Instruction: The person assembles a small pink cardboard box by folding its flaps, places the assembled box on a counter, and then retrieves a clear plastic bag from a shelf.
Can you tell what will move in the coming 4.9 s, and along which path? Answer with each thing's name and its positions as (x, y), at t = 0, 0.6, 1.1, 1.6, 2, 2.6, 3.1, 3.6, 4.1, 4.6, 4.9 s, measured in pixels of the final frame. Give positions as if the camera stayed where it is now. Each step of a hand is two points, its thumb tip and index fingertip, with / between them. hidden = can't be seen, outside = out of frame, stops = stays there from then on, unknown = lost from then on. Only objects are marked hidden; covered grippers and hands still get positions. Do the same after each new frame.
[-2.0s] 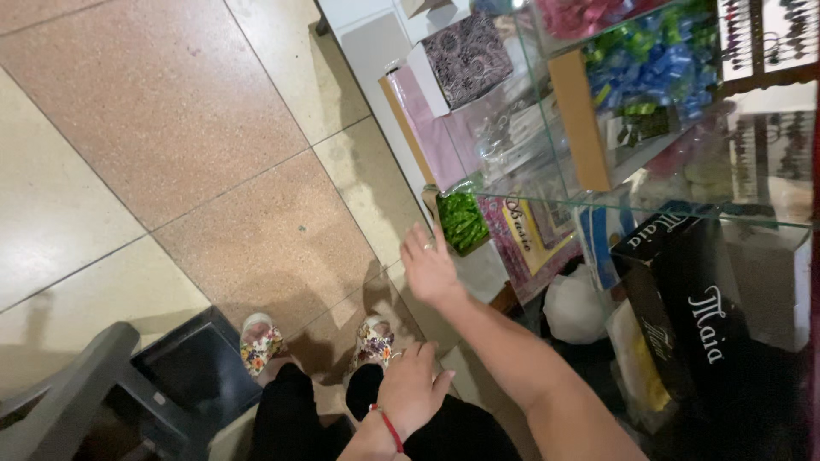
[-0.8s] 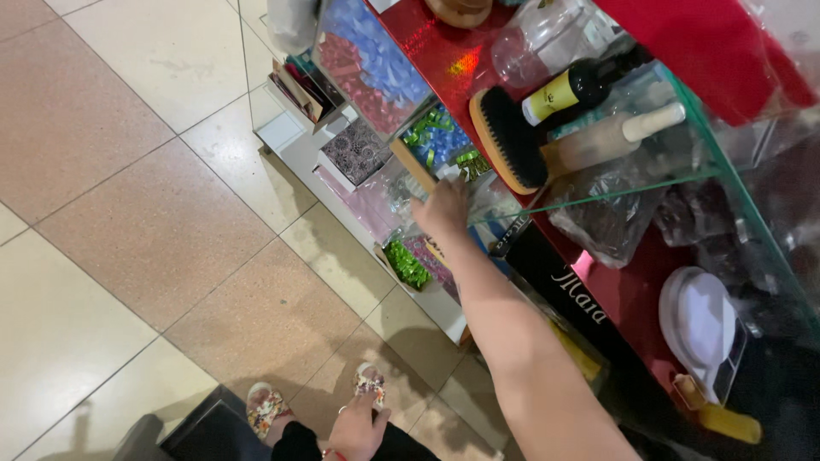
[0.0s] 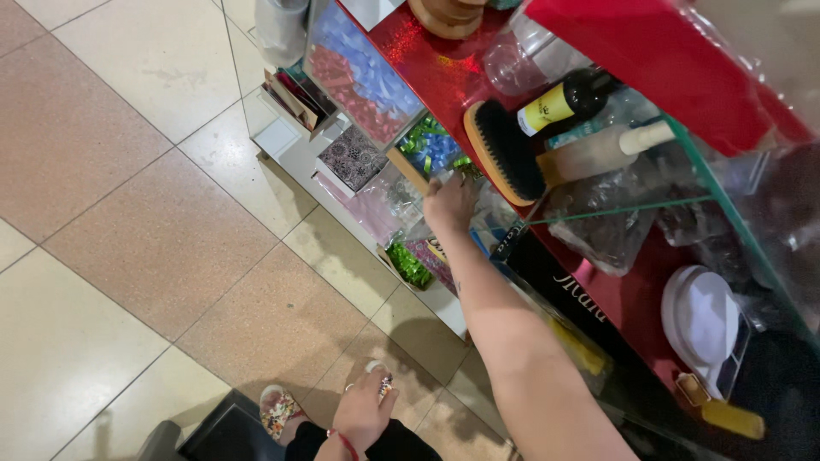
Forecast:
small black and gold sticker: hidden hidden hidden hidden hidden (434, 444) outside outside outside outside outside
left hand: (395, 389)/(388, 372) (388, 387)/(382, 368) (387, 385)/(380, 370) (388, 381)/(381, 372) (389, 378)/(383, 367) outside outside outside outside outside outside
right hand: (435, 177)/(448, 180) (440, 183)/(439, 203) (440, 190)/(441, 201) (455, 192)/(459, 198) (456, 174)/(456, 175) (450, 434)/(455, 390) outside outside outside outside outside

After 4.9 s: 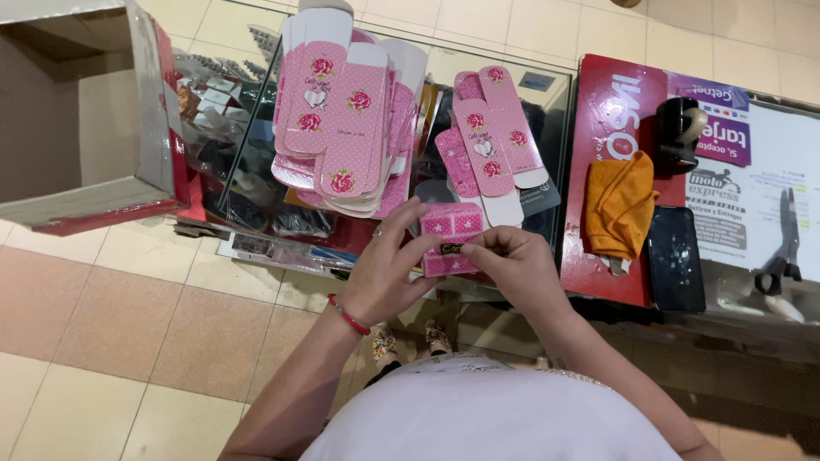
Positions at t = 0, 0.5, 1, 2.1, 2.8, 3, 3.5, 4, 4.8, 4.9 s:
right hand: (463, 250)/(466, 252) (463, 246)/(468, 248) (465, 245)/(478, 247) (472, 249)/(484, 244) (468, 257)/(473, 250) stops

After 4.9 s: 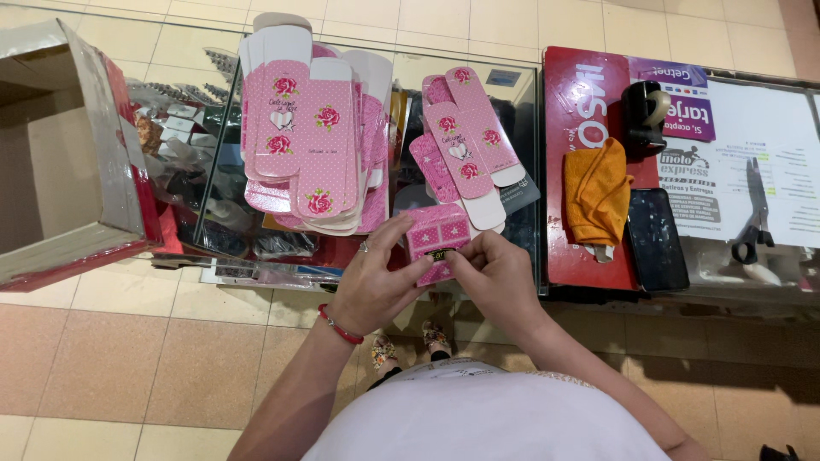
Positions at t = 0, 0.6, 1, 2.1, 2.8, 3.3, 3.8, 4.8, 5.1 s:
small pink cardboard box: (439, 242) (439, 242) (439, 243) (469, 218) (476, 216) (474, 220) (467, 230) (469, 233) (459, 229)
small black and gold sticker: (438, 255) (444, 254) (442, 254) (469, 228) (477, 227) (475, 231) (468, 240) (474, 252) (470, 246)
left hand: (432, 280)/(435, 259) (433, 279)/(433, 260) (433, 279)/(435, 260) (471, 269)/(420, 179) (466, 252)/(432, 178) (466, 256)/(439, 185) (475, 281)/(447, 191) (474, 282)/(445, 190) (464, 268)/(443, 193)
right hand: (450, 255)/(458, 259) (465, 254)/(479, 253) (441, 257)/(473, 237) (486, 234)/(502, 190) (497, 235)/(507, 195) (495, 238)/(500, 200) (489, 244)/(492, 204) (492, 251)/(496, 209) (473, 277)/(505, 216)

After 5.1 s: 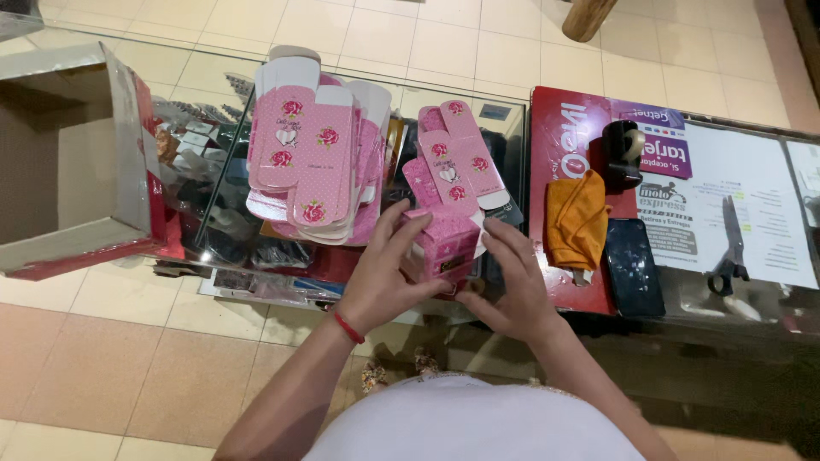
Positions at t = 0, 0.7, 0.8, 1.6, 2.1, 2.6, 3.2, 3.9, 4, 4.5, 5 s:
small black and gold sticker: (452, 264) hidden hidden hidden hidden (445, 258) (444, 254) (446, 255) (446, 256) (446, 254) (447, 247)
left hand: (447, 285)/(430, 213) (437, 289)/(444, 224) (437, 292)/(447, 226) (442, 296)/(453, 230) (445, 295)/(445, 227) (441, 274)/(417, 208) (427, 256)/(415, 204) (433, 281)/(416, 203) (432, 283)/(415, 204) (431, 279)/(410, 201) (432, 276)/(402, 204)
right hand: (455, 293)/(484, 236) (443, 262)/(447, 249) (446, 263)/(447, 251) (452, 264)/(450, 260) (454, 259)/(451, 249) (481, 242)/(482, 220) (468, 260)/(471, 222) (469, 260)/(472, 223) (470, 259)/(471, 223) (470, 256)/(471, 220) (473, 248)/(480, 223)

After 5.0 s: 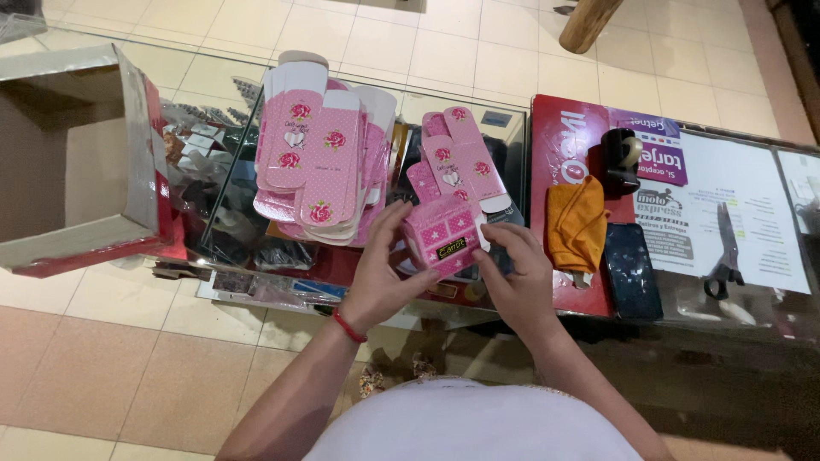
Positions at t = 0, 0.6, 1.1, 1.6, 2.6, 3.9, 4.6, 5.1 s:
small black and gold sticker: (451, 248) (454, 248) (454, 252) (454, 258) (469, 253) (447, 264) stops
right hand: (477, 250)/(483, 225) (460, 250)/(470, 233) (461, 254)/(470, 245) (470, 249)/(471, 255) (485, 255)/(495, 251) (461, 266)/(466, 261) stops

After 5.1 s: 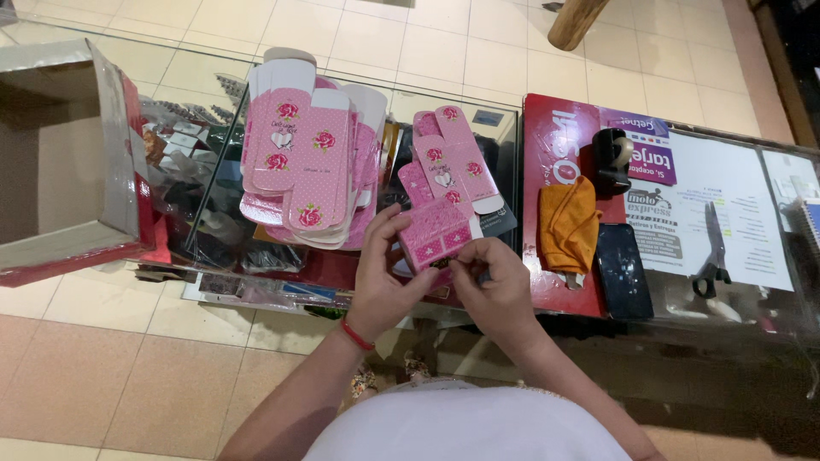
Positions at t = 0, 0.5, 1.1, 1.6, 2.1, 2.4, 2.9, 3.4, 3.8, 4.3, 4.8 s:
small pink cardboard box: (434, 237) (433, 236) (432, 244) (433, 246) (439, 250) (442, 245) (454, 267) (533, 264) (672, 187) (665, 169) (666, 169)
small black and gold sticker: (441, 264) (440, 265) (438, 268) (438, 269) (445, 266) (447, 275) (450, 292) (532, 275) (665, 193) (647, 182) (648, 182)
left hand: (439, 270)/(409, 219) (436, 270)/(404, 221) (433, 273)/(400, 223) (434, 273)/(405, 224) (437, 274)/(409, 220) (446, 284)/(423, 222) (442, 292)/(431, 232) (459, 285)/(459, 218) (441, 271)/(436, 227) (453, 269)/(449, 228) (467, 276)/(462, 237)
right hand: (454, 263)/(459, 260) (456, 260)/(464, 260) (450, 260)/(465, 243) (444, 263)/(466, 245) (451, 268)/(472, 226) (448, 278)/(476, 223) (454, 299)/(474, 226) (549, 276)/(554, 226) (687, 194)/(706, 171) (659, 190)/(689, 163) (664, 188)/(697, 164)

